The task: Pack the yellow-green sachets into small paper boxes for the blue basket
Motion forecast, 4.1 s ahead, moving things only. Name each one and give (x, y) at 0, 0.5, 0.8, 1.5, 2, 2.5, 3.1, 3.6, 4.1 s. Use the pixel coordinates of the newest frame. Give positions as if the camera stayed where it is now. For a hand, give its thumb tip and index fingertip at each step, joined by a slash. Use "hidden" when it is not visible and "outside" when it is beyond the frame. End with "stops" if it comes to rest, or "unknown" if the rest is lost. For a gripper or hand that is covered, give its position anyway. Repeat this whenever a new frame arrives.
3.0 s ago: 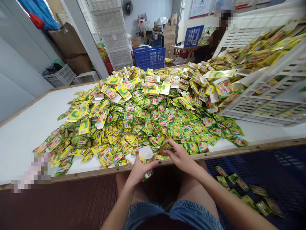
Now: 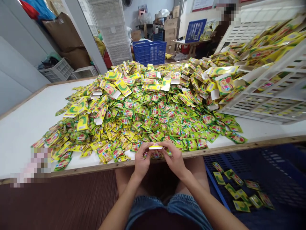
small yellow-green paper box: (100, 115) (100, 115) (100, 115) (100, 115) (100, 115) (99, 113) (131, 170) (117, 175) hidden
left hand: (153, 150)/(154, 145) (154, 153)/(155, 150) (154, 152)/(155, 149) (154, 152)/(157, 150) (154, 156)/(155, 148) (101, 119)/(97, 115) (134, 163)/(126, 148) (119, 160)/(118, 152) (168, 194)/(166, 196)
right hand: (162, 149)/(158, 145) (160, 153)/(159, 149) (161, 151)/(159, 148) (161, 152)/(158, 150) (168, 154)/(161, 150) (203, 163)/(200, 157) (140, 168)/(136, 168) (146, 152)/(142, 146) (143, 148)/(143, 147)

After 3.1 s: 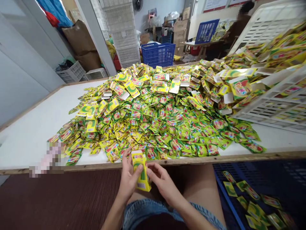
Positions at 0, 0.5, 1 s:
small yellow-green paper box: (141, 171) (127, 175) hidden
left hand: (142, 165)/(134, 149) (127, 160)/(126, 152) (175, 201)/(172, 202)
right hand: (148, 170)/(143, 170) (153, 154)/(149, 148) (150, 150)/(150, 149)

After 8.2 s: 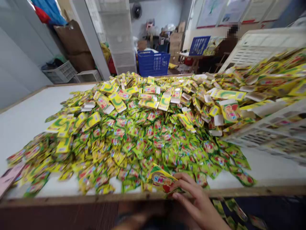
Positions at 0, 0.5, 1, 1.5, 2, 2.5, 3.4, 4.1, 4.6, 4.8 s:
small yellow-green paper box: (163, 180) outside (91, 220) (128, 185) (145, 195) (153, 192) (154, 182) (156, 184) stops
bunch of yellow-green sachets: hidden hidden (107, 172) (144, 170) (151, 171) (156, 177) hidden hidden hidden hidden
right hand: (176, 195)/(172, 196) outside (106, 169)/(107, 171) (145, 169)/(145, 170) (153, 174)/(151, 169) (159, 180)/(152, 181) (163, 186)/(160, 179) (163, 179)/(160, 169) (159, 181)/(157, 176) (160, 178)/(157, 177)

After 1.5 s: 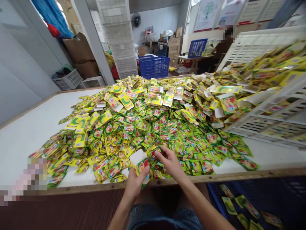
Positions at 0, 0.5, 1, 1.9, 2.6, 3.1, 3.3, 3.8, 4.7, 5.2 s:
small yellow-green paper box: (141, 166) (157, 172) (163, 171) (164, 163) (165, 164) (165, 165) (165, 165) (165, 166) hidden hidden
bunch of yellow-green sachets: (154, 153) (161, 151) (165, 157) hidden hidden hidden hidden hidden hidden hidden
left hand: (148, 166)/(146, 159) (169, 178)/(163, 174) (175, 178)/(169, 176) (169, 166)/(159, 154) (162, 164)/(159, 154) (163, 161)/(163, 157) (164, 160)/(164, 157) (162, 164)/(163, 159) (161, 166)/(162, 161) (154, 162)/(155, 158)
right hand: (155, 151)/(155, 154) (163, 153)/(161, 149) (168, 159)/(162, 160) (172, 166)/(169, 160) (171, 160)/(168, 151) (168, 161)/(166, 158) (169, 159)/(166, 159) (169, 160)/(166, 161) (220, 147)/(216, 143) (201, 121)/(198, 119)

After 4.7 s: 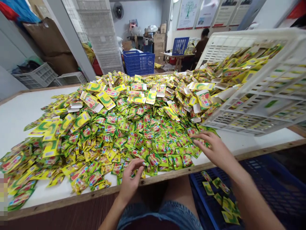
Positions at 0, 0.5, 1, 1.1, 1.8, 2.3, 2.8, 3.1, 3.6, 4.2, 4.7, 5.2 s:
small yellow-green paper box: (171, 114) (171, 114) (127, 178) (115, 182) (125, 171) (137, 161) (136, 163) (128, 169) (141, 170) (143, 173) (146, 177) (146, 182)
bunch of yellow-green sachets: hidden hidden hidden hidden (155, 152) (157, 154) (156, 155) (149, 152) (149, 151) (151, 157) (146, 166) (146, 164)
left hand: (142, 167)/(144, 161) (134, 165)/(136, 160) (136, 180)/(138, 174) (126, 182)/(128, 176) (133, 171)/(134, 165) (146, 160)/(144, 155) (142, 165)/(141, 156) (133, 168)/(136, 156) (153, 178)/(149, 170) (156, 182)/(151, 172) (157, 185)/(152, 175) (157, 184)/(155, 181)
right hand: (196, 141)/(193, 138) (181, 117)/(178, 116) (132, 154)/(128, 156) (121, 154)/(120, 156) (155, 148)/(156, 151) (156, 156)/(155, 153) (155, 155)/(154, 152) (152, 151)/(147, 151) (150, 152)/(146, 149) (155, 154)/(149, 153) (151, 163)/(143, 164) (149, 159)/(145, 159)

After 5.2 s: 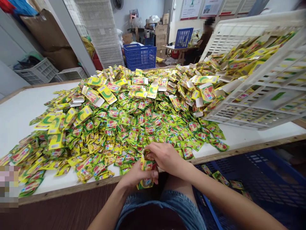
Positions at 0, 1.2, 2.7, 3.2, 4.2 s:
small yellow-green paper box: (148, 172) (152, 162) (149, 161) (179, 169) hidden
left hand: (159, 174)/(157, 171) (159, 165)/(156, 157) (146, 160)/(147, 156) (140, 162)/(138, 150) (122, 146)/(120, 140)
right hand: (150, 151)/(147, 151) (150, 155)/(151, 155) (152, 159)/(150, 156) (177, 159)/(173, 160) (138, 167)/(129, 161)

